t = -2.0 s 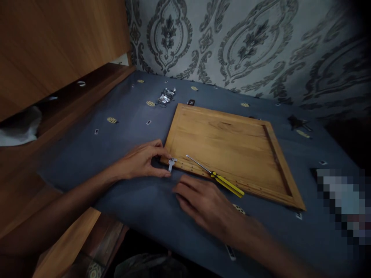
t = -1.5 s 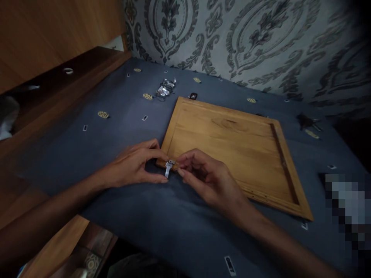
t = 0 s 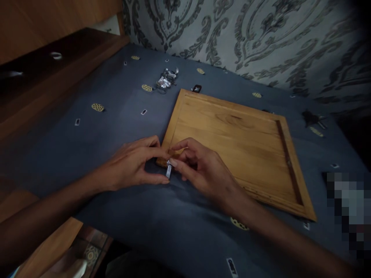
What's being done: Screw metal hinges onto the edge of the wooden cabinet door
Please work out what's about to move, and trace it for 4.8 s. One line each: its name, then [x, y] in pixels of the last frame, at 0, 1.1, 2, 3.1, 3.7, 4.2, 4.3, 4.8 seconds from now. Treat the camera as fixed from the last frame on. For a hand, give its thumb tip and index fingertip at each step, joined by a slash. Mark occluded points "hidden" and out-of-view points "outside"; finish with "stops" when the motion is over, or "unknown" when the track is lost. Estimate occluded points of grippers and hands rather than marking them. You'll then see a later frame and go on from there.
right hand: [171, 159]/[171, 153] [176, 184]/[170, 184] [184, 188]/[174, 189] [178, 163]/[178, 168] [174, 165]/[175, 170] [173, 165]/[174, 169] stops

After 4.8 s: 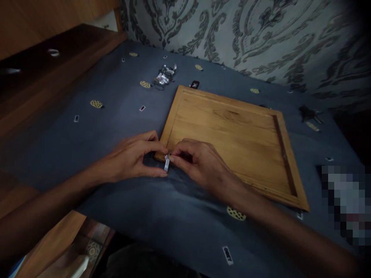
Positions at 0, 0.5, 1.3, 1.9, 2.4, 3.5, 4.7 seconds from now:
tiny metal screw: [169, 156] [168, 156] hidden hidden hidden hidden [177, 171]
right hand: [170, 157]/[173, 162] [170, 156]/[172, 163] [175, 171]/[172, 174] [176, 179]/[166, 170] [187, 183]/[166, 168] [167, 185]/[157, 179] [180, 173]/[178, 179]

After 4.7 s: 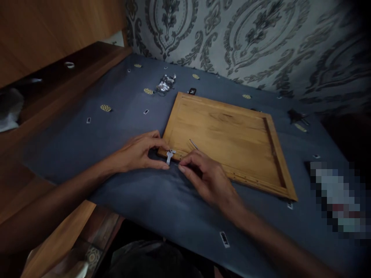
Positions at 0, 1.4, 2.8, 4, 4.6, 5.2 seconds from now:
yellow and black screwdriver: [195, 147] hidden [208, 159] [210, 136] [201, 128] [196, 130]
tiny metal screw: [178, 164] [171, 152] stops
right hand: [181, 166]/[179, 171] [173, 154]/[173, 158] [210, 161]/[202, 156] [204, 133]/[202, 135] [194, 123]/[187, 132] [183, 128]/[187, 139]

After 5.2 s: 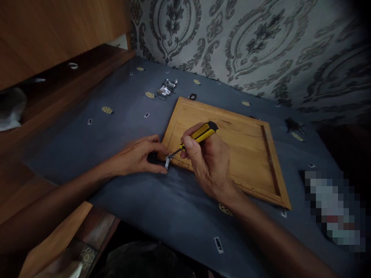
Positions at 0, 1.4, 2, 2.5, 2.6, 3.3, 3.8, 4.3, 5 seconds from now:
yellow and black screwdriver: [195, 138] [186, 143] [185, 140] [188, 137] [188, 137] [201, 136] [201, 136] [196, 138] [194, 141]
right hand: [182, 136]/[186, 146] [174, 147]/[179, 148] [177, 145]/[178, 142] [179, 143]/[186, 142] [181, 143]/[189, 146] [187, 137]/[196, 143] [189, 135]/[203, 144] [184, 138]/[197, 145] [178, 142]/[199, 149]

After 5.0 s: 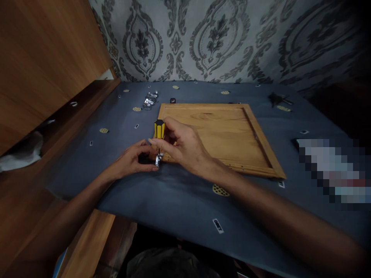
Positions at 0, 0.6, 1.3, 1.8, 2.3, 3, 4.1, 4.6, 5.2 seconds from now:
right hand: [145, 139]/[168, 141] [150, 134]/[164, 137] [146, 139]/[164, 140] [147, 141]/[161, 141] [148, 141]/[159, 142] [154, 134]/[166, 137] [150, 140]/[160, 141] [151, 134]/[161, 136] [149, 138]/[161, 139]

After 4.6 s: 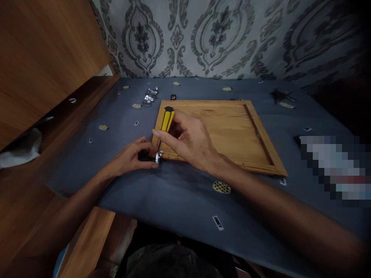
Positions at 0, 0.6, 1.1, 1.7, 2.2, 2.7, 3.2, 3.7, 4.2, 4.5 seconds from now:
left hand: [158, 165]/[156, 155] [158, 165]/[156, 155] [158, 165]/[156, 154] [158, 165]/[156, 154] [158, 165]/[157, 153] [158, 165]/[157, 154] [157, 166]/[158, 147] [158, 167]/[158, 150] stops
right hand: [151, 130]/[161, 132] [149, 134]/[161, 135] [150, 135]/[160, 135] [149, 138]/[163, 140] [158, 127]/[167, 131] [157, 130]/[166, 134] stops

